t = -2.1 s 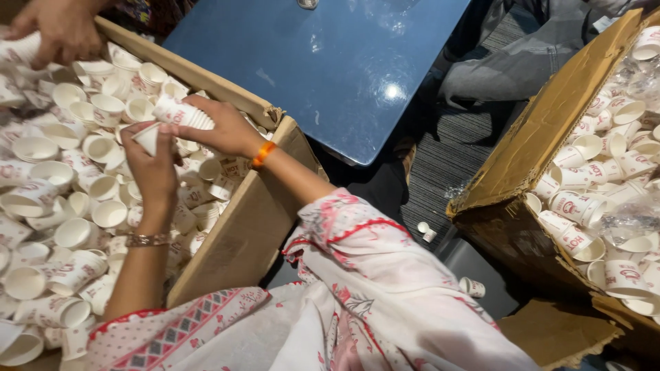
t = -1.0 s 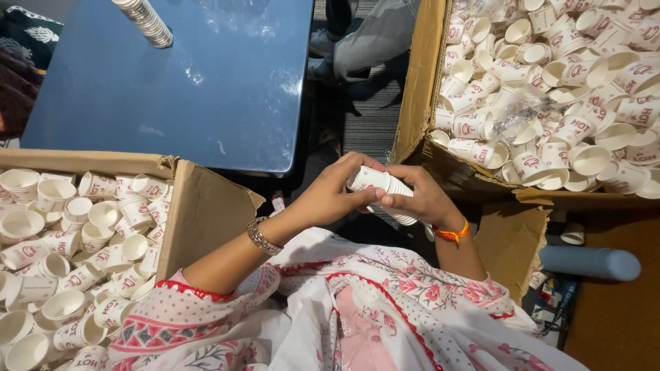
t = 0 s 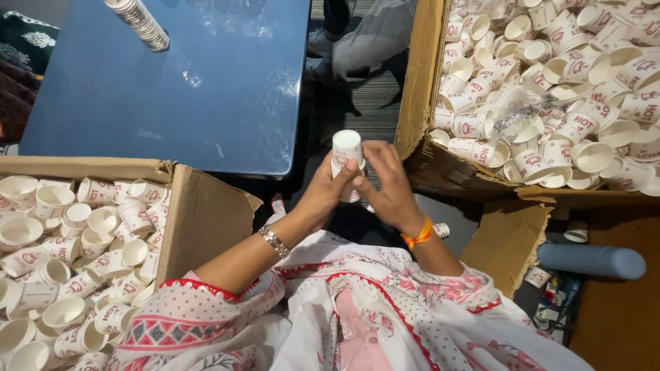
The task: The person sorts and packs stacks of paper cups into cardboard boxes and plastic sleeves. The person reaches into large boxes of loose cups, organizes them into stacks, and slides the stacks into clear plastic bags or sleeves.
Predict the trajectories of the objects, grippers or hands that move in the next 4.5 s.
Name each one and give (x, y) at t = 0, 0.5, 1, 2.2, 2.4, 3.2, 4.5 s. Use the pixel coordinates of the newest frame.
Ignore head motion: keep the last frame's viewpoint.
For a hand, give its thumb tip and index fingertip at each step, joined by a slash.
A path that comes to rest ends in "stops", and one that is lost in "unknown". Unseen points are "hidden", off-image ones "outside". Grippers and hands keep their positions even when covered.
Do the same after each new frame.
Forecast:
stack of white paper cups: (348, 165) (354, 175) (361, 179) (362, 182) (362, 180) (366, 178) (385, 178)
white paper cup: (470, 124) (464, 126) (406, 148) hidden hidden hidden hidden
white paper cup: hidden hidden hidden (467, 151) (471, 149) (480, 132) (452, 116)
left hand: (351, 160)/(358, 149) (363, 168)/(364, 169) (371, 178)/(373, 173) (371, 182)/(369, 176) (371, 180)/(369, 174) (374, 179)/(374, 170) (387, 178)/(390, 169)
right hand: (355, 180)/(358, 149) (468, 137)/(468, 111) (419, 155)/(425, 134) (463, 147)/(472, 136) (464, 154)/(471, 137) (470, 135)/(485, 104) (445, 131)/(451, 116)

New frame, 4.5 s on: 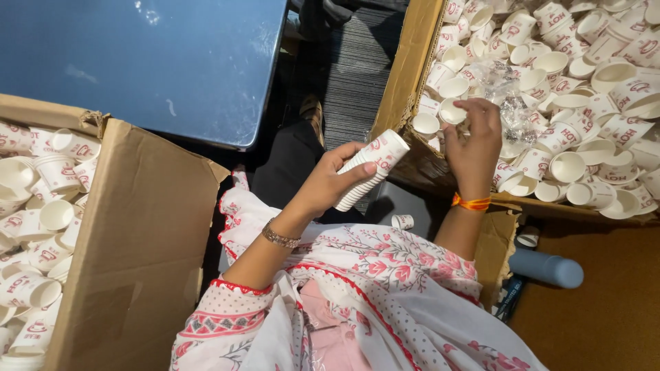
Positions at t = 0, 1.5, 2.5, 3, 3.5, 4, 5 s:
stack of white paper cups: (371, 169) (381, 186) (390, 167) (389, 170) (388, 177) (382, 177) (378, 174)
white paper cup: (426, 125) (428, 123) (415, 150) (421, 158) (414, 167) hidden hidden
left hand: (375, 170)/(379, 159) (382, 179)/(393, 172) (391, 173)/(388, 154) (389, 183)/(388, 161) (391, 185)/(391, 162) (385, 175)/(390, 161) (378, 168)/(386, 159)
right hand: (442, 127)/(453, 111) (422, 124)/(424, 113) (426, 140)/(409, 130) (402, 179)/(408, 140) (401, 181)/(401, 162) (557, 108)/(589, 91) (429, 124)/(438, 96)

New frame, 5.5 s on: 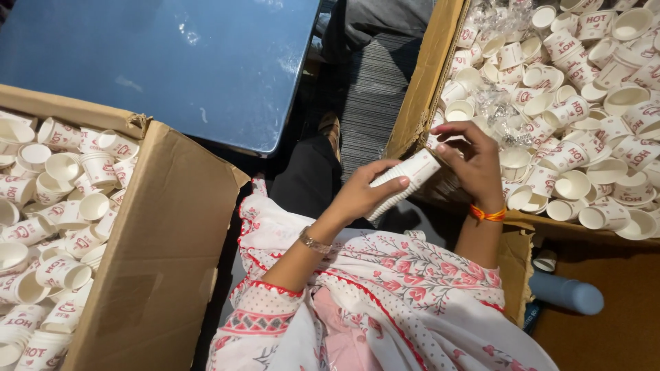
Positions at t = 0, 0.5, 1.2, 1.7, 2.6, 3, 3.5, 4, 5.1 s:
stack of white paper cups: (402, 183) (409, 175) (406, 173) (404, 171) (411, 172) (414, 171) (410, 169) (405, 171) (419, 185)
white paper cup: (439, 142) (454, 148) (477, 135) (458, 139) (439, 149) hidden hidden hidden hidden
left hand: (405, 180)/(405, 165) (407, 170)/(414, 163) (405, 167)/(412, 161) (402, 165)/(409, 159) (414, 173)/(416, 164) (413, 171)/(416, 162) (409, 169)/(412, 160) (406, 168)/(410, 161) (415, 183)/(425, 167)
right hand: (440, 143)/(443, 127) (449, 155)/(449, 139) (460, 130)/(475, 135) (443, 140)/(451, 123) (457, 129)/(444, 123) (445, 153)/(433, 140) (438, 149)/(436, 128) (455, 150)/(455, 132) (440, 138)/(448, 129)

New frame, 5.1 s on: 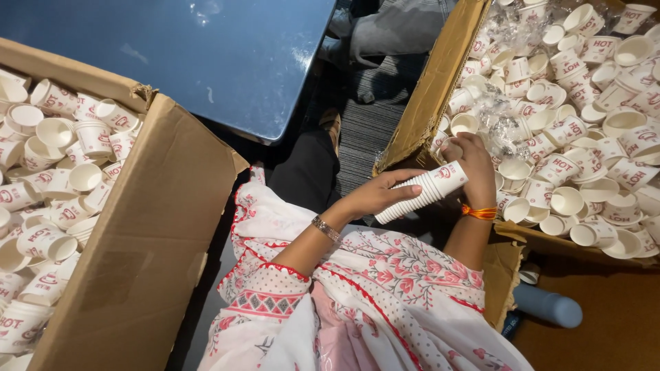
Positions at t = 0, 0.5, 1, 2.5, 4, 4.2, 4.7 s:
stack of white paper cups: (423, 193) (408, 166) (444, 159) (243, 76) (218, 104) (216, 107) (226, 101)
white paper cup: hidden (474, 118) (476, 134) hidden hidden hidden hidden
white paper cup: hidden hidden hidden (315, 60) (213, 74) (209, 79) (218, 74)
left hand: (420, 190)/(429, 176) (405, 160)/(410, 153) (441, 152)/(449, 146) (266, 102)/(241, 66) outside outside outside
right hand: (445, 149)/(453, 141) (467, 134)/(487, 116) (498, 133)/(500, 128) (335, 43)/(314, 40) (223, 137)/(222, 110) (218, 140)/(220, 113) (225, 135)/(229, 106)

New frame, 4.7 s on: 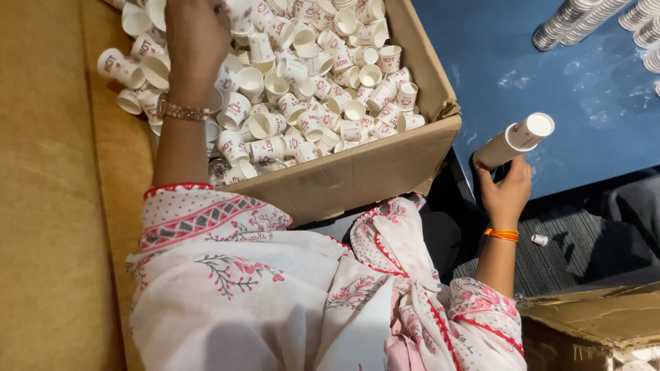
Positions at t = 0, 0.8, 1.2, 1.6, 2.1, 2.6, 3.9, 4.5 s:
stack of white paper cups: (505, 146) (527, 160) (552, 145) (552, 145) (552, 145) (552, 145) (552, 145) (536, 155)
clear plastic sleeve: (235, 14) (527, 203) (533, 223) (535, 221) (586, 216) outside (595, 117) (558, 139)
left hand: (225, 8)/(217, 4) (571, 133)/(561, 127) (563, 165)/(557, 167) (567, 149)/(561, 152) (561, 137)/(554, 133) (556, 138)/(582, 119) (510, 153)/(519, 134) (495, 168)/(502, 151)
right hand: (477, 164)/(506, 152) (502, 179)/(523, 169) (561, 186)/(590, 166) (575, 180)/(575, 185) (613, 172)/(605, 179) (594, 155)/(607, 142) (545, 159)/(555, 151) (530, 171)/(538, 167)

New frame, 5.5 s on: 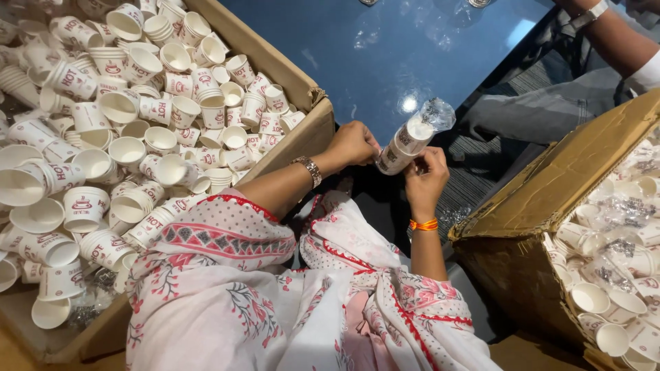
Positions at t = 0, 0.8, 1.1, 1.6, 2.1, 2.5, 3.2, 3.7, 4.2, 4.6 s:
stack of white paper cups: (405, 144) (397, 144) (395, 186) (381, 186) (362, 205) (367, 203) (372, 192) (378, 188) (392, 182) (386, 190)
clear plastic sleeve: (415, 134) (404, 134) (400, 194) (379, 192) (360, 210) (365, 205) (372, 193) (380, 189) (396, 182) (391, 190)
left hand: (376, 152)/(374, 152) (376, 150)/(374, 147) (374, 157)/(372, 152) (406, 140)/(411, 138) (419, 168)/(421, 169) (413, 184)/(420, 184) (418, 177)/(422, 176) (421, 170)/(424, 165) (419, 197)/(434, 156) (426, 202)/(422, 181)
right hand: (408, 159)/(413, 155) (407, 161)/(404, 156) (404, 165)/(400, 162) (428, 169)/(421, 157) (424, 196)/(421, 191) (407, 198)/(408, 193) (411, 190)/(413, 184) (414, 179)/(426, 159) (420, 180)/(422, 172) (421, 184)/(427, 175)

